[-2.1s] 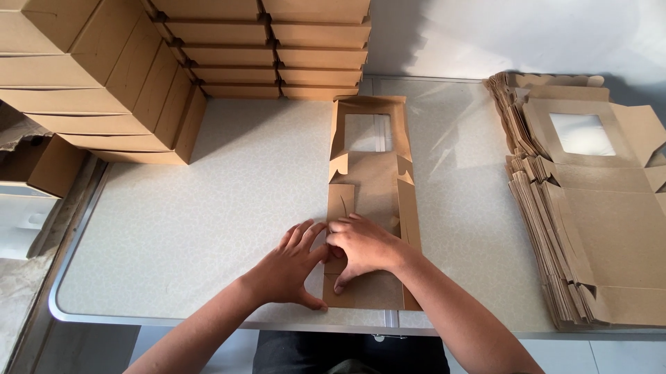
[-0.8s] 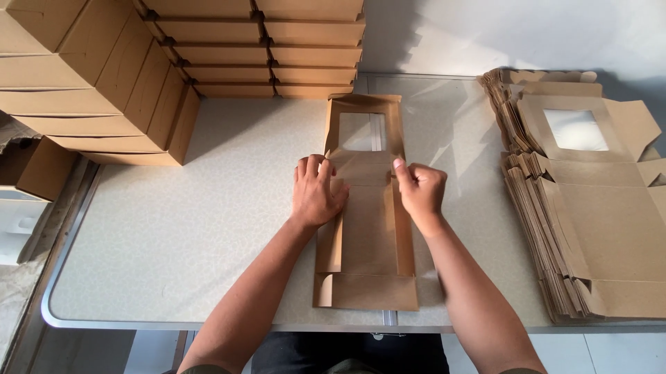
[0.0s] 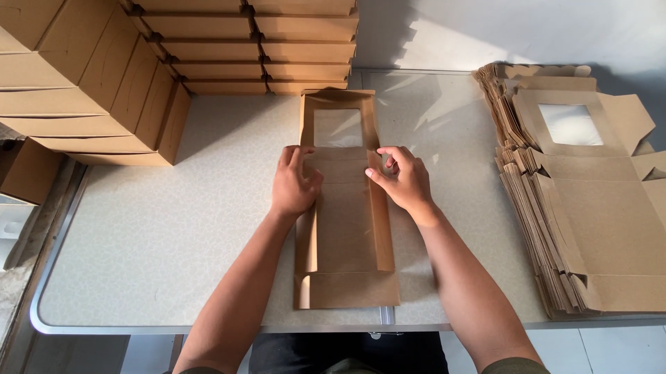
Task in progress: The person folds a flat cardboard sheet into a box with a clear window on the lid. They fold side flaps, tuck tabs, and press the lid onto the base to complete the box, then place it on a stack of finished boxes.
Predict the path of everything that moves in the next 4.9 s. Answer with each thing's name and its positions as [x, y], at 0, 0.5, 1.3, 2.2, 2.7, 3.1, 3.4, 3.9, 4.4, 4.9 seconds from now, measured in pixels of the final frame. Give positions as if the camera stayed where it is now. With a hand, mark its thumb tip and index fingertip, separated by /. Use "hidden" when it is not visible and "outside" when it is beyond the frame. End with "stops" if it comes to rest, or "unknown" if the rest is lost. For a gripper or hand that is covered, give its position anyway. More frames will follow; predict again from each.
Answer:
brown cardboard box with clear window: [342, 197] [339, 198] [339, 199] [336, 191] [337, 189] [342, 188] [341, 188] [330, 188] [331, 185] [334, 184]
left hand: [315, 176]/[312, 152] [321, 171]/[318, 162] [380, 247]/[368, 254] [358, 198]/[359, 213] [317, 171]/[312, 189] [322, 205]/[328, 206] [335, 224]/[314, 232] [320, 208]/[328, 222] [308, 206]/[323, 222] [319, 222]/[313, 229]
right hand: [370, 172]/[379, 154] [382, 186]/[389, 194] [384, 289]/[410, 294] [379, 250]/[370, 226] [380, 239]/[396, 241] [390, 233]/[404, 236] [387, 234]/[403, 244] [268, 291]/[278, 278] [285, 274]/[288, 274] [289, 264]/[292, 270]

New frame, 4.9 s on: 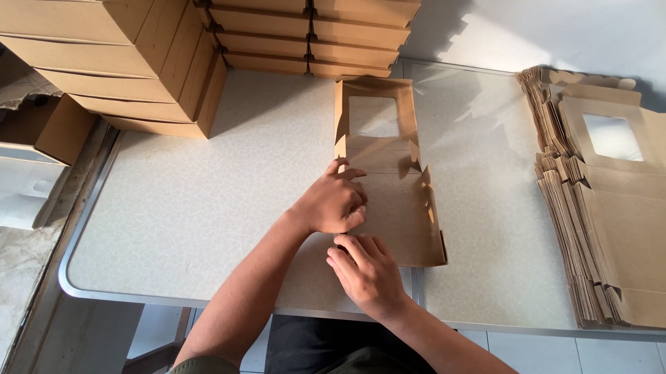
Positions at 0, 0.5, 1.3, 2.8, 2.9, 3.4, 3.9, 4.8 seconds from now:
brown cardboard box with clear window: [382, 173] [380, 173] [380, 174] [378, 178] [377, 178] [375, 178] [370, 181] [368, 175]
left hand: [361, 211]/[351, 218] [370, 224]/[358, 225] [370, 235]/[359, 234] [342, 163]/[339, 151] [340, 164]/[335, 151] [325, 165]/[324, 163] [318, 161]/[318, 164] [319, 156]/[303, 154]
right hand: [332, 250]/[337, 256] [368, 242]/[365, 236] [411, 175]/[411, 146] [427, 162]/[426, 144] [429, 161]/[427, 144] [432, 164]/[430, 144] [416, 179]/[422, 162] [422, 185]/[415, 173]

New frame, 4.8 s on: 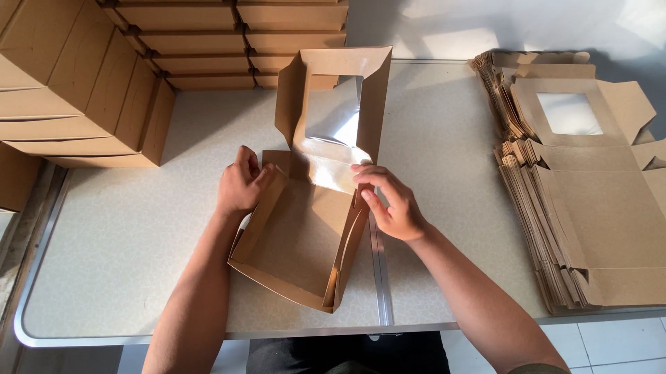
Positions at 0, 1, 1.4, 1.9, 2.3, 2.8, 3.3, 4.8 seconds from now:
brown cardboard box with clear window: [317, 185] [319, 181] [314, 172] [314, 153] [321, 154] [336, 157] [350, 153] [341, 159]
left hand: [271, 170]/[256, 170] [264, 168]/[265, 169] [255, 161]/[255, 167] [252, 159]/[253, 166] [263, 163]/[264, 171] [288, 168]/[280, 172] [303, 177]/[296, 152] [300, 185]/[302, 187]
right hand: [364, 191]/[356, 180] [370, 200]/[361, 208] [365, 196]/[359, 201] [352, 200]/[355, 166] [381, 202]/[366, 157] [399, 181]/[381, 152] [407, 174]/[389, 144] [406, 174]/[386, 147]

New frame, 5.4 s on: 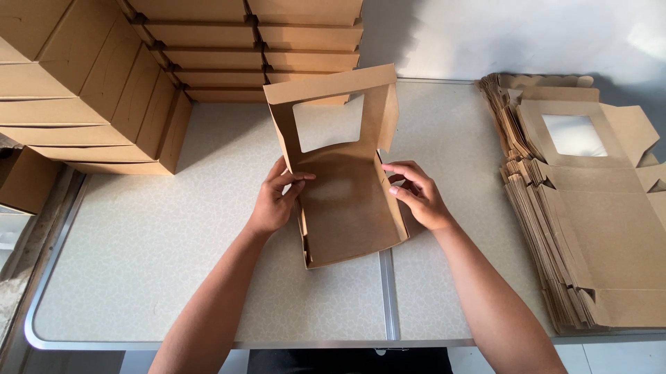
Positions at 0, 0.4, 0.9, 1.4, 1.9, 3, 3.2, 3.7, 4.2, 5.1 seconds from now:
brown cardboard box with clear window: [338, 168] [343, 171] [346, 180] [348, 190] [335, 190] [308, 187] [308, 187] [308, 187] stops
left hand: [302, 183]/[312, 177] [297, 180]/[305, 176] [304, 184]/[278, 150] [295, 181]/[285, 148] [274, 171]/[286, 162] [253, 175]/[251, 182] [256, 174]/[250, 184] stops
right hand: [391, 190]/[385, 168] [394, 182]/[397, 154] [395, 178]/[394, 157] [403, 182]/[403, 159] [403, 193]/[403, 168] [373, 191]/[370, 162] [367, 192]/[368, 162] [370, 185]/[371, 165] [360, 212]/[367, 171] [361, 219]/[359, 187]

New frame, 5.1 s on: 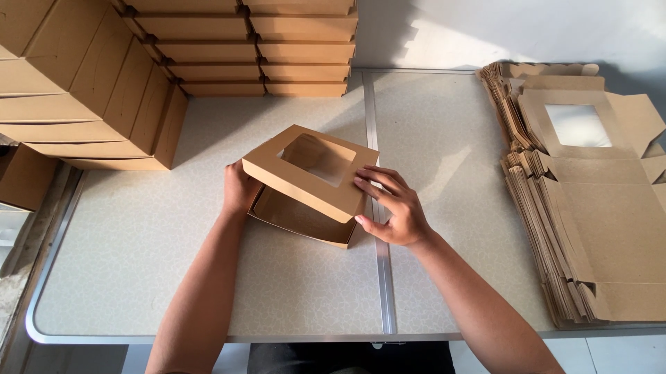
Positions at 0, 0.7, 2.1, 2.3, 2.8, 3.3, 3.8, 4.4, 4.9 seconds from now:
brown cardboard box with clear window: [309, 184] [308, 184] [311, 184] [311, 184] [314, 177] [352, 165] [364, 164] [359, 165] [357, 165]
left hand: [256, 171]/[251, 176] [256, 172]/[249, 178] [256, 171]/[253, 177] [260, 170]/[259, 173] [271, 165]/[271, 143] [307, 181]/[306, 155] [309, 186]/[313, 152] [329, 212]/[311, 155] [334, 215]/[308, 159]
right hand: [357, 214]/[354, 182] [336, 262]/[348, 183] [353, 218]/[354, 187] [351, 222]/[352, 190] [347, 235]/[356, 188] [385, 185]/[395, 157] [409, 176]/[415, 154] [401, 178]/[406, 159] [398, 181]/[402, 161]

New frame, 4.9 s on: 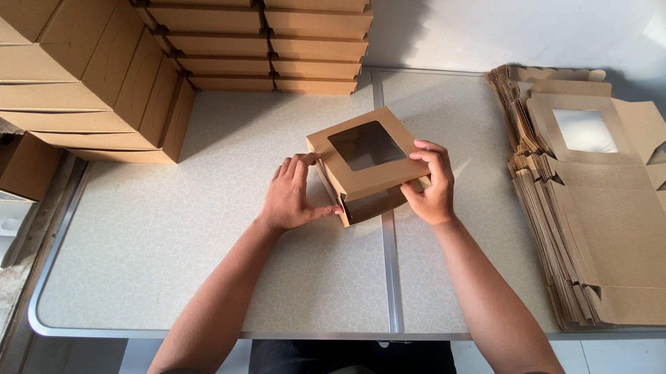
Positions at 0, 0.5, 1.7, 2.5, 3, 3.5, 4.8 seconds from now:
brown cardboard box with clear window: [367, 163] [366, 164] [365, 159] [356, 154] [353, 154] stops
left hand: [343, 213]/[318, 156] [344, 215]/[320, 158] [344, 224]/[330, 158] [333, 217]/[327, 153] [332, 201]/[324, 156] stops
right hand: [408, 180]/[413, 160] [408, 180]/[413, 161] [407, 187]/[410, 158] [382, 195]/[390, 155] [396, 184]/[388, 153] [398, 179]/[390, 154] [386, 191]/[382, 164]

